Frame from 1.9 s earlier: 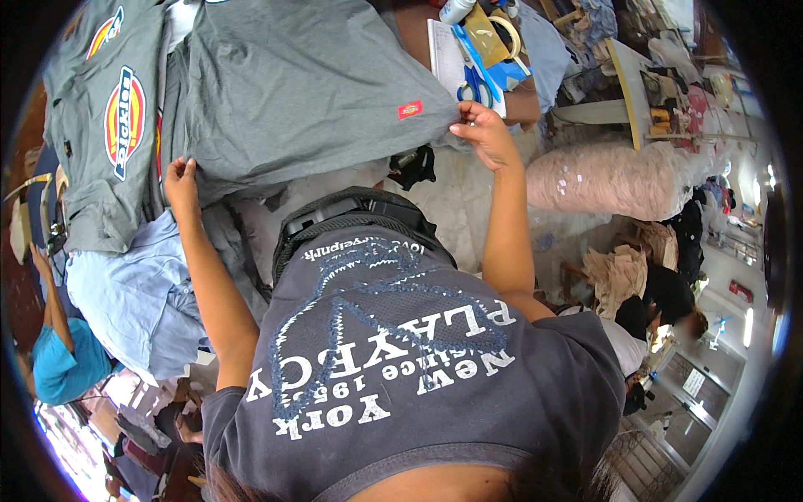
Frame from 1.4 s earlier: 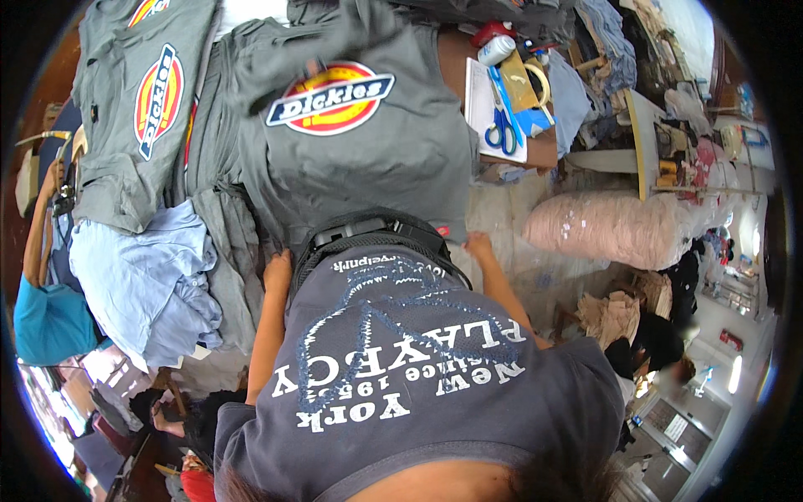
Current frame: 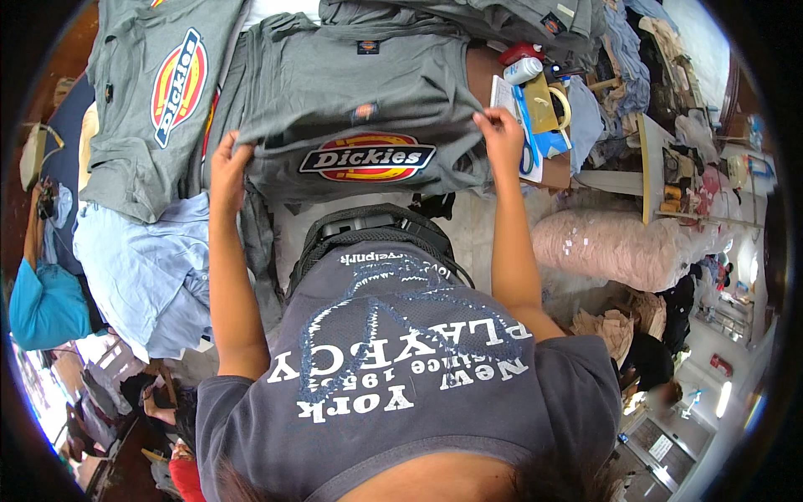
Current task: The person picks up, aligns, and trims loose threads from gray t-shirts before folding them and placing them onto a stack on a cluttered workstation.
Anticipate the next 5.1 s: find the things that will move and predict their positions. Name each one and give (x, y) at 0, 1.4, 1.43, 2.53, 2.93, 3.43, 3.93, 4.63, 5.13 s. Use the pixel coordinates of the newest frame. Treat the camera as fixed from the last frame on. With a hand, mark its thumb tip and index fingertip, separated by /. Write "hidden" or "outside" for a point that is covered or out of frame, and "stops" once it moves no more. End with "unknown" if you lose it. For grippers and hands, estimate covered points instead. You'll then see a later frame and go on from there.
gray Dickies sleeveless shirt: (364, 151) (359, 211) (364, 208) (433, 150) (396, 122) (395, 131) (400, 126) (391, 126) (388, 121)
blue-handled scissors: (526, 151) (526, 151) (526, 151) (526, 151) (526, 151) (518, 138) (529, 146) (476, 106) (469, 96)
left hand: (253, 143)/(255, 136) (369, 187)/(370, 172) (362, 180)/(363, 165) (390, 35)/outside (369, 75)/(370, 57) (384, 97)/(385, 85) (406, 71)/(399, 70) (410, 66)/(407, 72) (420, 69)/(413, 74)
right hand: (479, 119)/(484, 117) (383, 270)/(381, 249) (392, 263)/(393, 242) (542, 106)/(561, 55) (450, 83)/(450, 67) (511, 161)/(525, 148) (521, 163)/(528, 141) (496, 146)/(488, 113) (494, 134)/(480, 99)

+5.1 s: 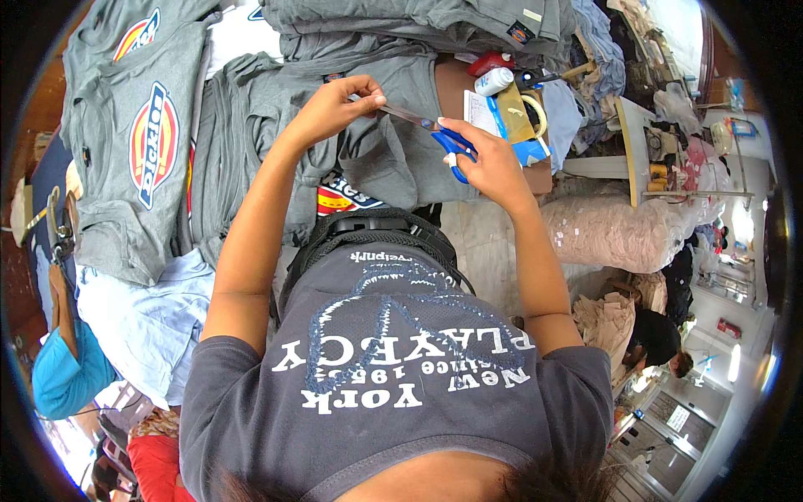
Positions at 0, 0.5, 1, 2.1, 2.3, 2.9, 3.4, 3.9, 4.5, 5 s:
gray Dickies sleeveless shirt: (361, 158) (361, 159) (360, 159) (370, 166) (374, 172) (379, 180) (381, 180) (379, 174) stops
blue-handled scissors: (437, 129) (435, 132) (430, 129) (441, 95) (408, 114) (402, 118) (402, 117) (463, 109) (446, 142) (440, 141)
left hand: (385, 101)/(379, 106) (384, 97)/(380, 103) (386, 96)/(383, 103) (376, 138)/(365, 111) (383, 140)/(373, 112) (395, 135)/(375, 105) (396, 136)/(375, 106) (386, 128)/(364, 104) (382, 127)/(357, 101) (381, 127)/(358, 101)
right hand: (468, 156)/(450, 123) (459, 162)/(448, 128) (452, 155)/(440, 121) (421, 119)/(437, 95) (414, 131)/(416, 105) (407, 137)/(418, 112) (414, 137)/(419, 112) (437, 136)/(455, 114) (444, 164)/(457, 139) (440, 161)/(452, 135)

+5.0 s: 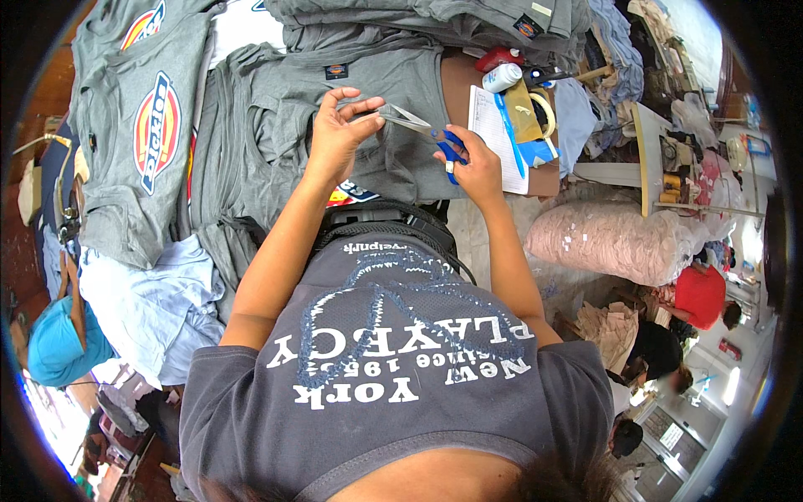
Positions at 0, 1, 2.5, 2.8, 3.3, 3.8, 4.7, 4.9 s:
gray Dickies sleeveless shirt: (374, 166) (375, 167) (364, 159) (364, 161) (367, 166) (349, 157) (351, 187) (357, 223)
blue-handled scissors: (439, 137) (426, 128) (512, 141) (501, 146) (505, 171) stops
left hand: (380, 121)/(358, 93) (379, 122)/(357, 93) (363, 116)/(350, 97) (365, 125)/(364, 120) (360, 122)/(366, 121) (264, 174)/(256, 175) (141, 156)/(163, 160) (93, 183)/(109, 144)
right hand: (442, 157)/(455, 131) (432, 147)/(443, 122) (515, 166)/(522, 141) (495, 157)/(501, 148) (416, 117)/(402, 110) (438, 111)/(418, 110) (587, 128)/(553, 114) (635, 121)/(602, 107)

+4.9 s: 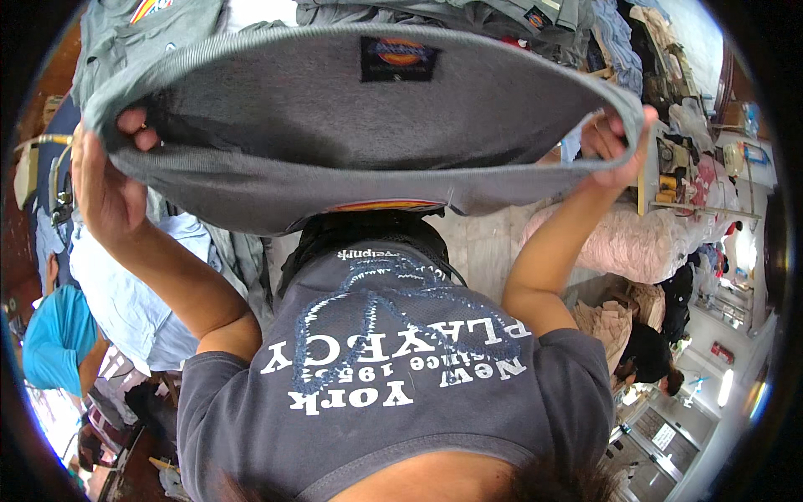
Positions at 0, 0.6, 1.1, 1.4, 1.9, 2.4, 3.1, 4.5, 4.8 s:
gray Dickies sleeveless shirt: (376, 182) (361, 143) (327, 134) (327, 134) (356, 144) (354, 143) (347, 134) (360, 141) (370, 142)
left hand: (96, 133)/(119, 94) (282, 86)/(278, 73) (386, 149)/(395, 131) (380, 148)/(390, 130) (252, 81)/(247, 83) (241, 55)/(263, 59) (228, 57)/(249, 52) (397, 224)/(391, 134) (322, 165)/(313, 130)
right hand: (638, 108)/(608, 93) (468, 60)/(462, 61) (406, 114)/(408, 101) (469, 91)/(463, 93) (471, 71)/(461, 72) (454, 43)/(434, 47) (479, 39)/(447, 42) (417, 187)/(383, 125) (468, 143)/(457, 150)

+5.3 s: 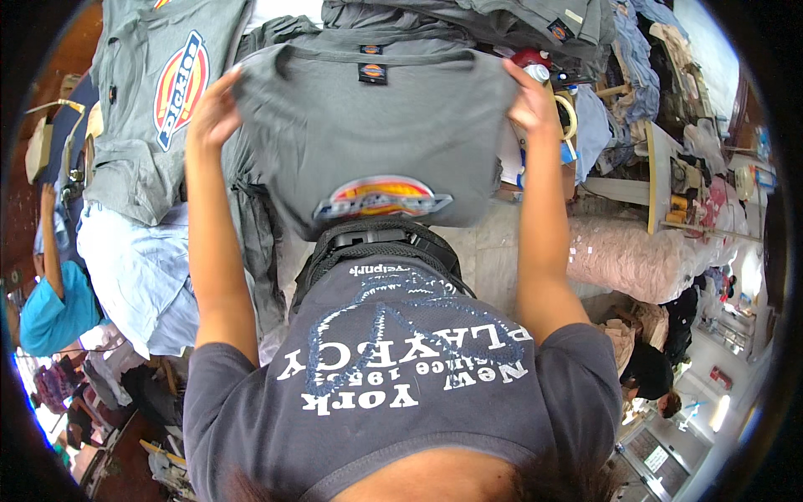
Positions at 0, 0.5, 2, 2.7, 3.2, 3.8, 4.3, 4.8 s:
left hand: (231, 73)/(244, 67) (279, 68)/(263, 74) (289, 74)/(295, 67) (269, 135)/(260, 132) (290, 193)/(278, 192) (278, 196)/(266, 188) (268, 198)/(257, 199) (280, 102)/(264, 97)
right hand: (513, 67)/(498, 63) (474, 66)/(480, 74) (447, 67)/(456, 61) (481, 123)/(487, 121) (465, 190)/(478, 185) (454, 227)/(460, 211) (479, 219)/(487, 209) (479, 109)/(481, 103)

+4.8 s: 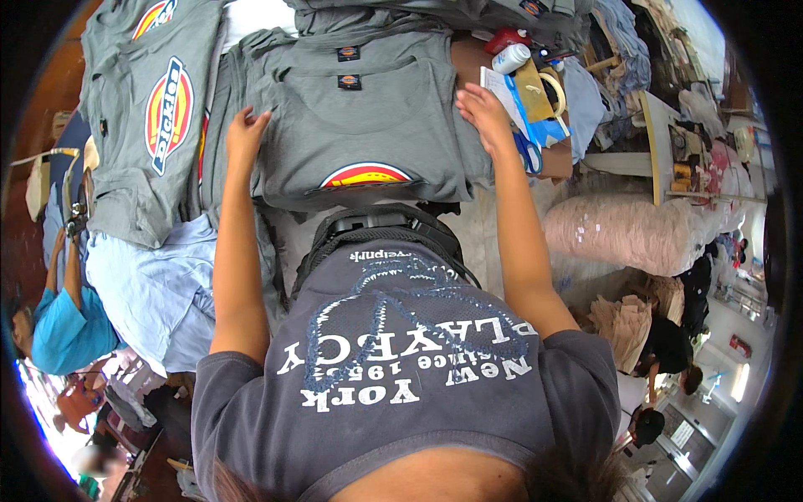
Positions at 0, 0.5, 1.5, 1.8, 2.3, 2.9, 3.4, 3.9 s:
gray Dickies sleeveless shirt: (361, 148) (362, 151) (355, 144) (357, 143) (354, 134) (352, 139) (355, 142) (335, 129)
left hand: (268, 115)/(252, 111) (258, 106)/(281, 95) (221, 79)/(245, 75) (245, 79)/(255, 89) (419, 183)/(436, 147) (416, 193)/(434, 155) (340, 104)/(335, 86) (291, 64)/(272, 57)
right hand: (463, 97)/(465, 91) (458, 95)/(436, 102) (466, 34)/(446, 38) (451, 44)/(442, 55) (418, 53)/(429, 47) (409, 38)/(422, 34) (391, 92)/(396, 76) (351, 172)/(335, 147)

